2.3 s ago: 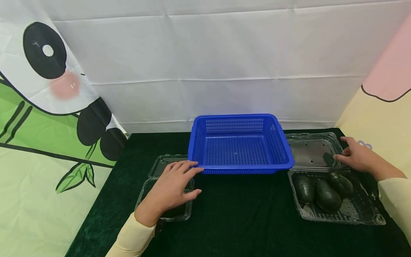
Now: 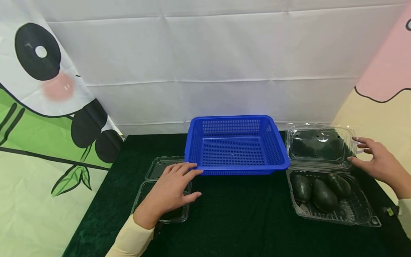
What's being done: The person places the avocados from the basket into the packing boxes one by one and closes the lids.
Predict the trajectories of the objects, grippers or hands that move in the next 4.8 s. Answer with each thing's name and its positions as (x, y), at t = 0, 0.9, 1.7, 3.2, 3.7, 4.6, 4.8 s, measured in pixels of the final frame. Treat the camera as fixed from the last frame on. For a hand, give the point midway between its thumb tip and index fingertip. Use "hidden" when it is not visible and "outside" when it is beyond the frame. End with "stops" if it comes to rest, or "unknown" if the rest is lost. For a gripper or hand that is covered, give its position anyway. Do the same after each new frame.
large clear plastic clamshell box: (325, 176) (327, 179) (330, 184) (332, 194) stops
right hand: (345, 148) (361, 145) (374, 161) (365, 204) stops

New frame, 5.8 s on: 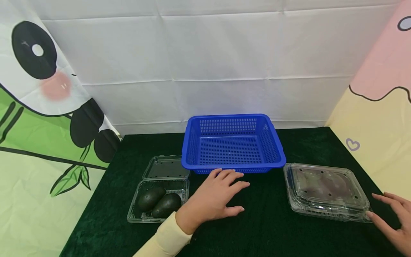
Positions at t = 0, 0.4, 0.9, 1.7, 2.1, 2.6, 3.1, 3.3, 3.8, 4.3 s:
left hand: (241, 195) (262, 202) (278, 201) (287, 206) (287, 208) (289, 208) stops
right hand: (365, 198) (362, 201) (361, 205) (360, 209) (360, 211) (361, 213) (360, 213) (359, 214) (363, 214) (364, 214)

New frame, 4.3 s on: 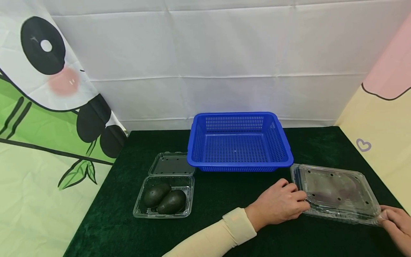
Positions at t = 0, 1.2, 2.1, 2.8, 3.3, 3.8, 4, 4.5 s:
left hand: (298, 210) (297, 210) (298, 210) (299, 210) (286, 182) (254, 161) (246, 159) (229, 152)
right hand: (375, 218) (372, 219) (374, 216) (378, 200) (364, 178) (328, 164) (316, 160) (289, 155)

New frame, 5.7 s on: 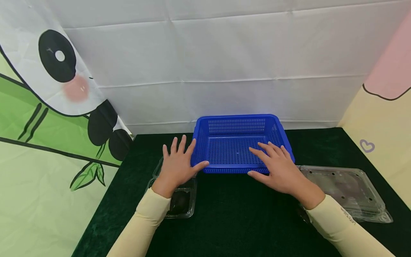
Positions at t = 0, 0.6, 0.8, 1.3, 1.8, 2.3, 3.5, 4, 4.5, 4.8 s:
small clear plastic clamshell box: (175, 193) (175, 193) (175, 193) (175, 193) (175, 193) (175, 193) (167, 184) (167, 181) stops
left hand: (195, 150) (164, 151) (157, 153) (150, 156) (152, 159) (154, 164) (145, 162) (142, 155) (137, 149) (130, 150)
right hand: (243, 161) (217, 167) (211, 170) (200, 181) (197, 185) unknown

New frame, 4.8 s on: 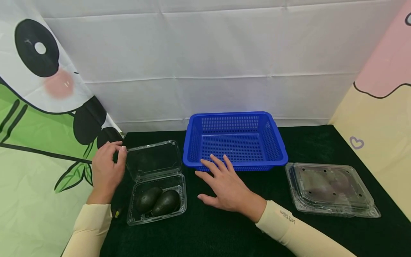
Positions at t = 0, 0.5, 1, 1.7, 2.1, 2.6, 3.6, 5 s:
small clear plastic clamshell box: (156, 183) (155, 188) (154, 194) (155, 197) stops
left hand: (119, 149) (114, 159) (110, 175) (115, 199) (121, 207) (125, 216) stops

